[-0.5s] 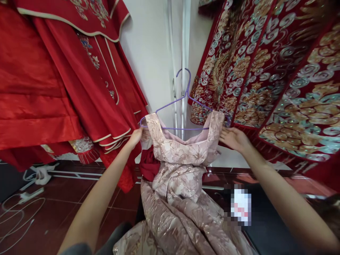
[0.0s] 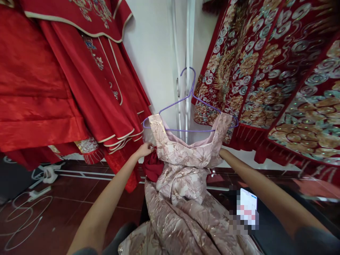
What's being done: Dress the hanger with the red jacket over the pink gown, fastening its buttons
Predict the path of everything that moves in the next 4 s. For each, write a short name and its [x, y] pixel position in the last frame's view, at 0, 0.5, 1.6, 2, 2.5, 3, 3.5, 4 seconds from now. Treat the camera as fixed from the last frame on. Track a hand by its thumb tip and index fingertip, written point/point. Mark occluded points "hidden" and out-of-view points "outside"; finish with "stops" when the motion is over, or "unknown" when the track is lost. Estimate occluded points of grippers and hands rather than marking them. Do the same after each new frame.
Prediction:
red velvet jacket: [153, 166] [154, 165] [200, 130] hidden [187, 129] [191, 147] [190, 150] [188, 152]
left hand: [156, 150]/[154, 149] [159, 147]/[157, 145] [146, 110]/[146, 109] [142, 103]/[140, 102] [153, 125]/[150, 124] [181, 138]/[177, 138] [181, 136]/[179, 133] [180, 136]/[181, 132]

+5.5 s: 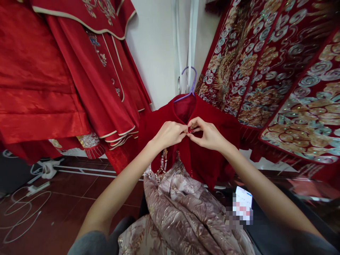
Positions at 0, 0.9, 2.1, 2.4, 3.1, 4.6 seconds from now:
left hand: [185, 133]/[186, 137] [180, 131]/[185, 132] [171, 151]/[162, 146] [170, 151]/[165, 145] [168, 147]/[165, 144] [157, 154]/[155, 154]
right hand: [189, 136]/[188, 128] [196, 152]/[201, 141] [176, 151]/[177, 148] [174, 151]/[173, 147] [172, 145]/[170, 143] [181, 168]/[181, 166]

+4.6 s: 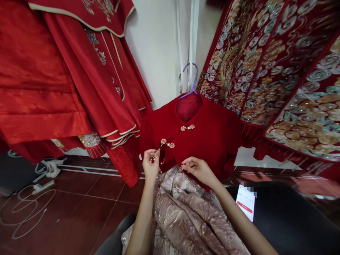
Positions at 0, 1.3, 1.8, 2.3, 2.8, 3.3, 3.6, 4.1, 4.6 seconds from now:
left hand: [159, 153]/[157, 153] [168, 163]/[168, 161] [169, 162]/[168, 160] stops
right hand: [183, 167]/[183, 165] [176, 159]/[172, 158] [176, 160]/[172, 158] [175, 158]/[171, 156] [177, 158]/[173, 156] [177, 160]/[174, 159] [175, 158]/[170, 157] [173, 157]/[170, 156] [184, 160]/[182, 158]

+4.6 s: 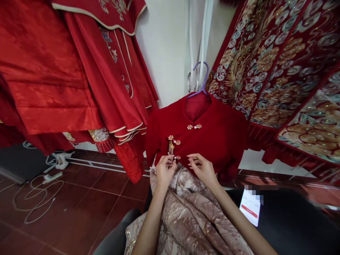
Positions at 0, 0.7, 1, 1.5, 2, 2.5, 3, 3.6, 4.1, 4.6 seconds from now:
red velvet jacket: [197, 139] [196, 139] [196, 139] [198, 139] [199, 138] [205, 138] [208, 136] [205, 111] [198, 117] [193, 135]
left hand: [173, 161]/[174, 157] [175, 159]/[173, 159] [179, 161]/[179, 165] [175, 141]/[175, 141] [177, 138]/[179, 138] [197, 129]/[196, 127] [199, 128]/[200, 129] [161, 123]/[162, 105] [152, 115]/[156, 111] [164, 150]/[165, 148]
right hand: [189, 159]/[187, 157] [181, 169]/[179, 159] [182, 166]/[183, 160] [191, 162]/[195, 159] [192, 165]/[196, 162] [204, 174]/[209, 171] [213, 134]/[216, 132] [234, 123]/[239, 107] unknown

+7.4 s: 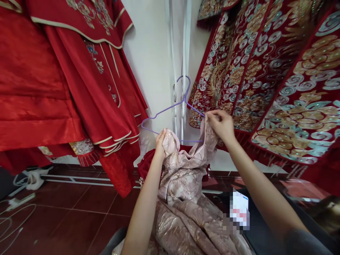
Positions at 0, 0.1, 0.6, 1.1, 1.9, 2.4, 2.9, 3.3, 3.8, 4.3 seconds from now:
red velvet jacket: [148, 164] [148, 164] [148, 164] [148, 164] [148, 164] [149, 167] [146, 161] [178, 142] [183, 141] [184, 141]
left hand: [165, 129]/[166, 132] [165, 129]/[166, 132] [139, 130]/[141, 133] [134, 130]/[137, 132] [145, 128]/[147, 134] [148, 157]/[147, 156] [142, 140]/[142, 142] [144, 128]/[146, 132] [146, 128]/[148, 132] [147, 132]/[149, 134]
right hand: [210, 114]/[208, 116] [205, 115]/[203, 118] [212, 114]/[210, 115] [213, 113]/[212, 115] [235, 122]/[223, 121] unknown

